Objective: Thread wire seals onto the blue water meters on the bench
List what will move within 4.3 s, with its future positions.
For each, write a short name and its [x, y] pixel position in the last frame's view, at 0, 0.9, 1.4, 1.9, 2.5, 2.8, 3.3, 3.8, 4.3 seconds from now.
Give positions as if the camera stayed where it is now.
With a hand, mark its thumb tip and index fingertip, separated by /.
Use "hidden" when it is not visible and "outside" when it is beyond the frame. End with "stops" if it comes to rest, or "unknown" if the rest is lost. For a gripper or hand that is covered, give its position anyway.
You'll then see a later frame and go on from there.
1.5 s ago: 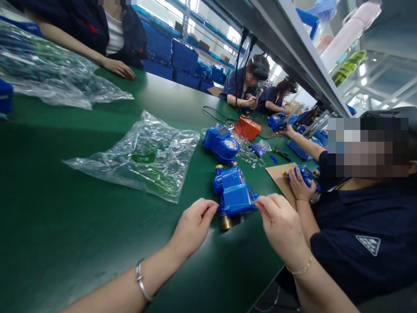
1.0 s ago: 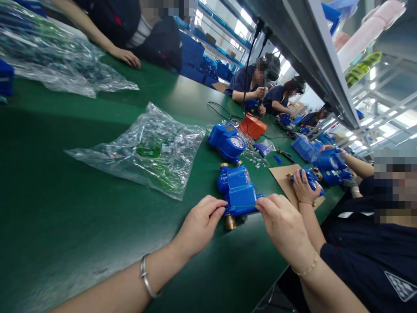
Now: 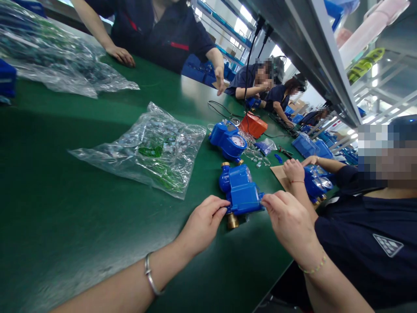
green wire seal with pale blue tag: [260, 201] [236, 209] [254, 224] [263, 224] [253, 227] [253, 227] [248, 230] [243, 225] [245, 226]
left hand: [225, 208]/[233, 206] [225, 209]/[228, 211] [211, 237]/[209, 251] [245, 221]/[235, 230] [243, 224]/[239, 236] [242, 224]/[238, 236] [244, 225]/[238, 240] [250, 224]/[246, 223] [247, 223]/[247, 227]
right hand: [264, 204]/[263, 204] [247, 214]/[239, 206] [261, 232]/[255, 229] [261, 233]/[260, 220] [258, 231]/[256, 222] [258, 232]/[257, 222] [245, 242]/[255, 222] [242, 237]/[252, 214] [243, 236]/[245, 223]

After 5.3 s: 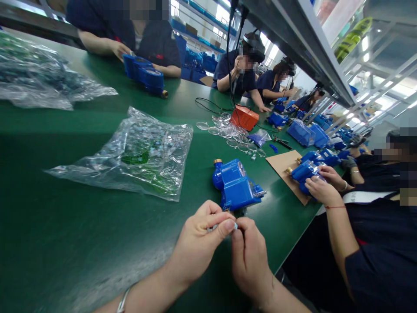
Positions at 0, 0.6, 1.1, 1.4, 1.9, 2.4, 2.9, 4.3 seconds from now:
blue water meter: [235, 185] [235, 185] [235, 185] [235, 185] [235, 185] [235, 185] [233, 187] [216, 190]
green wire seal with pale blue tag: [235, 226] [234, 224] [229, 221] [229, 219] [227, 220] [224, 223] [228, 227] [234, 230]
left hand: [234, 221]/[238, 231] [234, 221]/[237, 233] [231, 218]/[234, 230] [229, 215]/[232, 228] [227, 215]/[232, 220] [227, 211]/[219, 232] [233, 217]/[225, 237] [238, 218]/[238, 240]
right hand: [236, 230]/[229, 234] [236, 225]/[231, 242] [234, 222]/[229, 237] [232, 226]/[227, 223] [228, 216]/[229, 232] [227, 226]/[223, 233] [245, 211]/[256, 193] [239, 226]/[233, 245]

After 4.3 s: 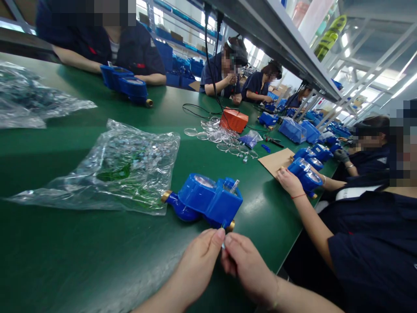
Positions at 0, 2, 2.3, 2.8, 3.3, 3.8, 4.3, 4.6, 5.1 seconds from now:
blue water meter: [205, 200] [205, 200] [205, 200] [205, 200] [205, 200] [205, 200] [213, 198] [207, 219] [204, 267]
green wire seal with pale blue tag: [223, 243] [222, 228] [220, 229] [225, 232] [226, 233] [222, 229] [223, 227] [207, 272] outside
left hand: [226, 230]/[228, 254] [218, 216]/[216, 245] [207, 212]/[203, 237] [227, 217]/[219, 238] [232, 220]/[229, 238] [218, 218]/[209, 231] [209, 206]/[231, 188] [203, 229]/[214, 202] [224, 278]/[207, 235]
right hand: [229, 239]/[224, 260] [235, 222]/[229, 240] [254, 226]/[246, 233] [225, 240]/[226, 233] [229, 240]/[224, 237] [235, 238]/[236, 238] [254, 233]/[252, 233] [253, 234]/[252, 235] [253, 237]/[253, 238]

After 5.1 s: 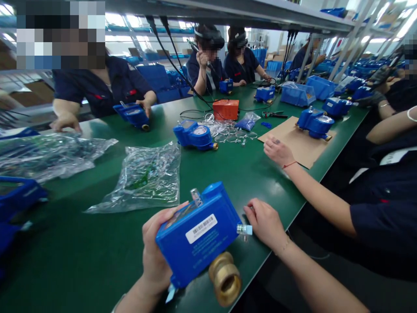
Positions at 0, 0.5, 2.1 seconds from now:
blue water meter: [199, 237] [205, 242] [200, 249]
green wire seal with pale blue tag: [171, 292] [173, 295] [163, 305]
left hand: [201, 240]/[173, 213] [202, 249]/[176, 217] [199, 250]/[172, 223]
right hand: [247, 209]/[249, 210] [258, 219]/[254, 208] [253, 243]/[246, 235]

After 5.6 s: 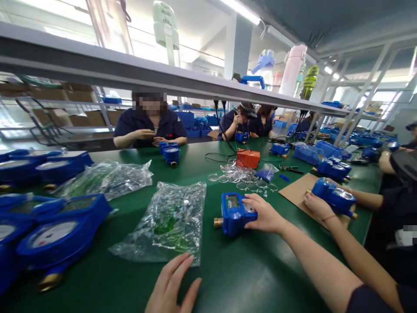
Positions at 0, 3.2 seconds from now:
blue water meter: [237, 214] [261, 258]
left hand: [194, 283]/[194, 258] [239, 282]/[235, 256]
right hand: [248, 230]/[243, 201] [261, 234]/[246, 240]

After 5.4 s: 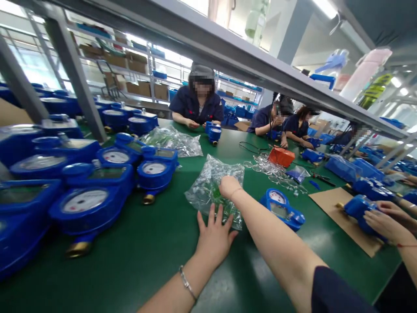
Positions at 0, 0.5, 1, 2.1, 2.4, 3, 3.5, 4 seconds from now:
green wire seal with pale blue tag: hidden hidden hidden [227, 170] [258, 201] [341, 312] [332, 240] [317, 231]
left hand: [237, 230]/[234, 215] [236, 233]/[233, 216] [234, 231]/[231, 217] [230, 222]/[223, 208] [235, 217]/[232, 205] [326, 278]/[327, 294] [302, 240]/[299, 237] [300, 236]/[296, 233]
right hand: [217, 185]/[220, 185] [220, 177]/[224, 176] [213, 172]/[213, 172] [225, 169]/[228, 168] [262, 204]/[261, 206] [341, 268]/[322, 254] [341, 242]/[337, 245] [324, 233]/[321, 235]

